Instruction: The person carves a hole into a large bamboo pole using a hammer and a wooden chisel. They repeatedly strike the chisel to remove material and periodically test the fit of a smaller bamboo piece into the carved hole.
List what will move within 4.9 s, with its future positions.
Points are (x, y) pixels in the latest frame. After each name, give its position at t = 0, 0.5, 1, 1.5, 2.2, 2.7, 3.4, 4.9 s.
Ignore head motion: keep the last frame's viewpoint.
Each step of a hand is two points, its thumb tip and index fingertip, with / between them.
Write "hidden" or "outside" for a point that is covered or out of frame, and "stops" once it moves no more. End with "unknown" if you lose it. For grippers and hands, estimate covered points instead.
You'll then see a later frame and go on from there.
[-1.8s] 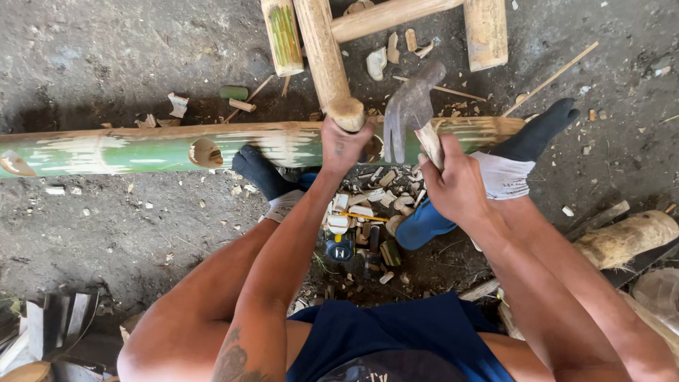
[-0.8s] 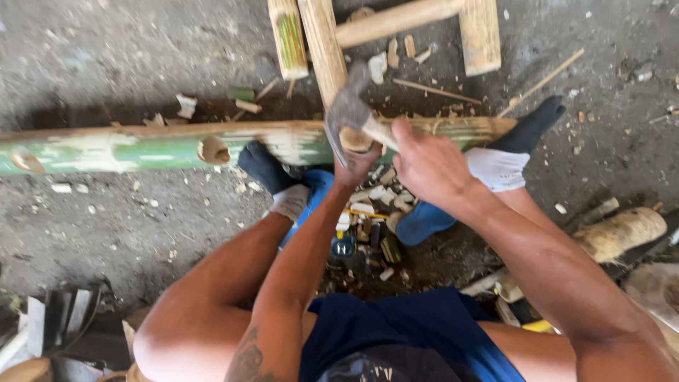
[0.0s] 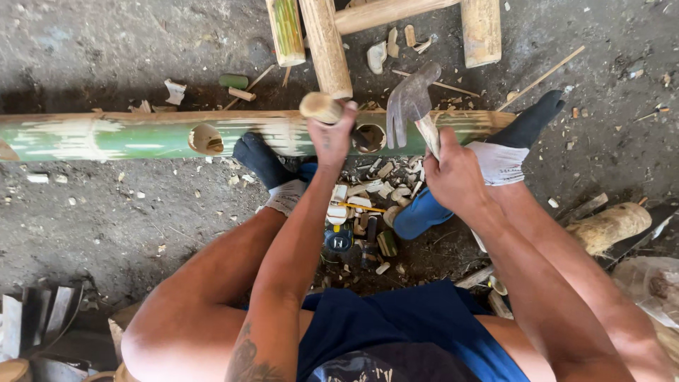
claw hammer with wooden handle: (426, 129) (415, 126) (380, 121) (374, 127) (376, 135) (419, 132) (411, 192) (429, 226)
chisel with wooden handle: (331, 115) (328, 124) (324, 131) (328, 129) (351, 140) (356, 136) (371, 164) (376, 181)
left hand: (355, 113)/(349, 110) (343, 110)/(338, 112) (342, 124)/(337, 120) (357, 122)/(347, 114) (374, 131)/(366, 125) (361, 123)/(361, 117) (385, 161)/(381, 144) (372, 210)/(398, 186)
right hand: (429, 155)/(436, 144) (419, 145)/(423, 133) (396, 145)/(399, 130) (390, 147)/(392, 131) (403, 154)/(404, 136) (431, 158)/(437, 138) (419, 193)/(421, 180) (416, 234)/(429, 225)

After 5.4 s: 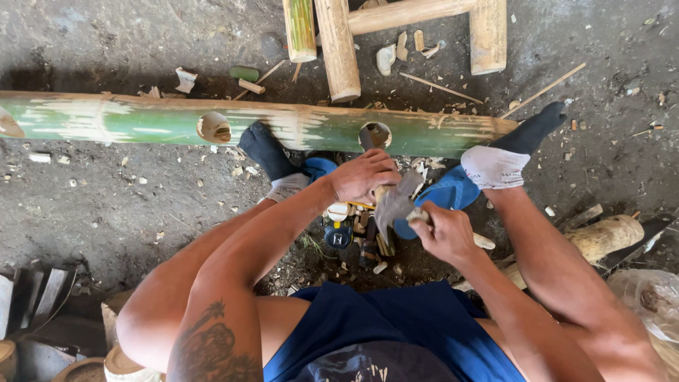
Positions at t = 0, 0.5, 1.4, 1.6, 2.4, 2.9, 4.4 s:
claw hammer with wooden handle: (416, 214) (414, 265) (401, 231) (398, 216) (388, 204) (408, 193) (409, 243)
chisel with wooden handle: (378, 173) (377, 177) (367, 183) (363, 180) (384, 170) (375, 157) (383, 185)
left hand: (374, 204)/(399, 180) (370, 193)/(390, 172) (352, 201)/(383, 184) (354, 200)/(383, 178) (385, 187)/(397, 165) (381, 174)/(390, 155) (374, 199)/(398, 195)
right hand: (415, 224)/(424, 224) (394, 227)/(403, 222) (391, 240)/(405, 224) (387, 231)/(409, 224) (379, 213)/(395, 204) (402, 202)/(410, 199) (399, 251)/(427, 242)

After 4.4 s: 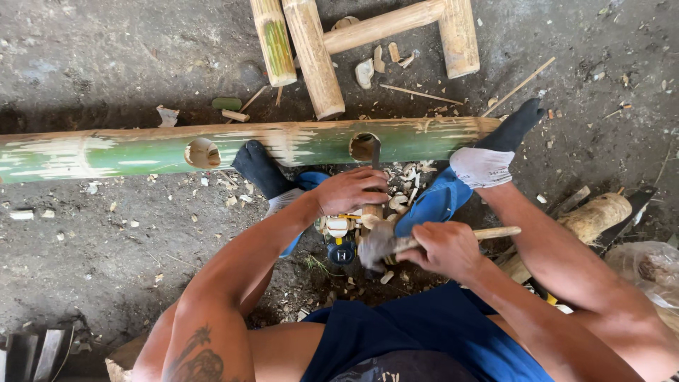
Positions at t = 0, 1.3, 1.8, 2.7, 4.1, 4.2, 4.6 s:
claw hammer with wooden handle: (406, 243) (396, 245) (403, 238) (416, 223) (431, 226) (432, 226) (419, 212)
chisel with wooden handle: (373, 191) (375, 187) (375, 186) (382, 174) (395, 173) (396, 174) (389, 168)
left hand: (366, 206)/(389, 199) (366, 200)/(389, 186) (363, 195)/(389, 182) (374, 186)/(395, 170) (395, 193)/(415, 177) (395, 193)/(416, 177) (385, 189)/(409, 169)
right hand: (398, 253)/(423, 240) (389, 256)/(413, 245) (394, 244)/(419, 236) (404, 230)/(416, 222) (423, 233)/(431, 228) (420, 228)/(431, 227) (417, 221)/(425, 219)

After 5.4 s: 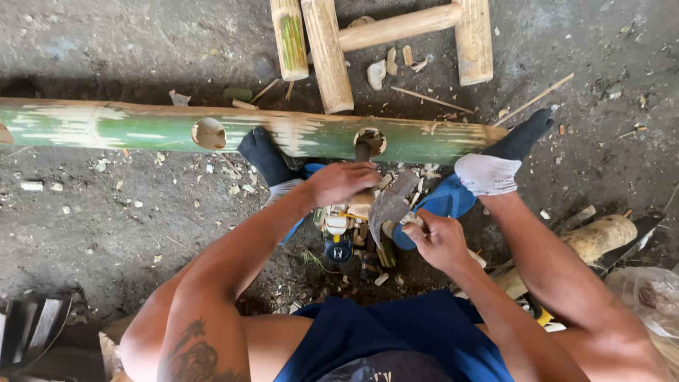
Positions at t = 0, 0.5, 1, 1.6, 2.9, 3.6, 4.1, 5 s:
claw hammer with wooden handle: (412, 220) (392, 229) (384, 228) (345, 214) (412, 222) (413, 222) (388, 215) (392, 222)
chisel with wooden handle: (362, 181) (345, 173) (348, 172) (337, 161) (377, 171) (384, 172) (370, 156) (357, 167)
left hand: (363, 193)/(376, 181) (349, 186)/(362, 173) (351, 183)/(364, 170) (341, 178)/(355, 161) (376, 192)/(398, 182) (385, 179)/(404, 170) (365, 173)/(384, 155) (352, 176)/(369, 167)
right hand: (403, 226)/(418, 226) (386, 238)/(399, 227) (379, 241)/(400, 233) (346, 224)/(369, 211) (409, 233)/(424, 228) (404, 230)/(423, 228) (376, 196)/(394, 196) (384, 232)/(400, 225)

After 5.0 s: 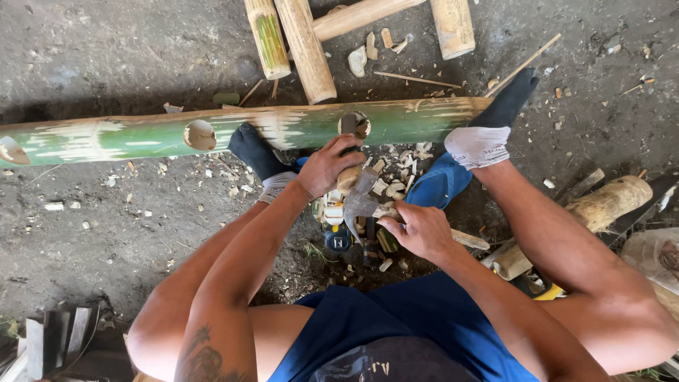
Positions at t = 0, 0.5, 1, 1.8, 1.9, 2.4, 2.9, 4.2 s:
claw hammer with wooden handle: (384, 211) (379, 213) (371, 211) (375, 169) (389, 179) (399, 199) (421, 213) (421, 213)
chisel with wooden handle: (348, 161) (344, 162) (346, 164) (340, 147) (361, 173) (357, 212) (369, 198) (369, 198)
ladder-shaped bamboo frame: (367, 11) (367, 11) (367, 11) (367, 11) (367, 11) (367, 11) (367, 11) outside
left hand: (346, 171)/(362, 160) (350, 176)/(359, 159) (350, 176)/(358, 160) (361, 168)/(367, 139) (368, 181)/(370, 148) (358, 226)/(371, 225) (319, 157)/(322, 106) (345, 52)/(360, 28)
right hand: (381, 222)/(397, 214) (376, 221)/(399, 215) (367, 222)/(394, 215) (371, 187)/(387, 186) (386, 188)/(397, 188) (403, 200)/(413, 202) (395, 150)/(379, 106) (407, 90)/(420, 82)

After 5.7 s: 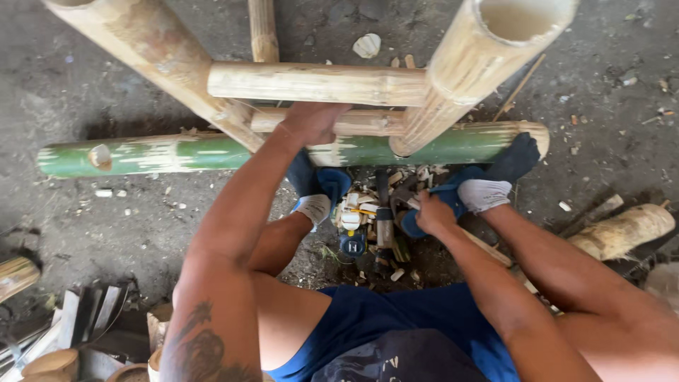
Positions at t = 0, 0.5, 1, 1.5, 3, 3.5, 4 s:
claw hammer with wooden handle: (440, 220) (478, 197) (617, 84) (599, 80) (505, 107) (479, 112) (515, 148)
ladder-shaped bamboo frame: (320, 98) (325, 90) (322, 88) (318, 93) (306, 58) outside (367, 4)
left hand: (332, 140)/(349, 106) (331, 132)/(351, 103) (330, 134)/(347, 105) (337, 140)/(346, 99) (358, 87)/(367, 69) (386, 15)/(381, 14) (443, 109)/(436, 86)
right hand: (418, 215)/(423, 200) (469, 179)/(469, 172) (594, 101)/(616, 71) (570, 104)/(601, 65) (468, 100)/(469, 94) (502, 68)/(479, 71) (516, 126)/(514, 125)

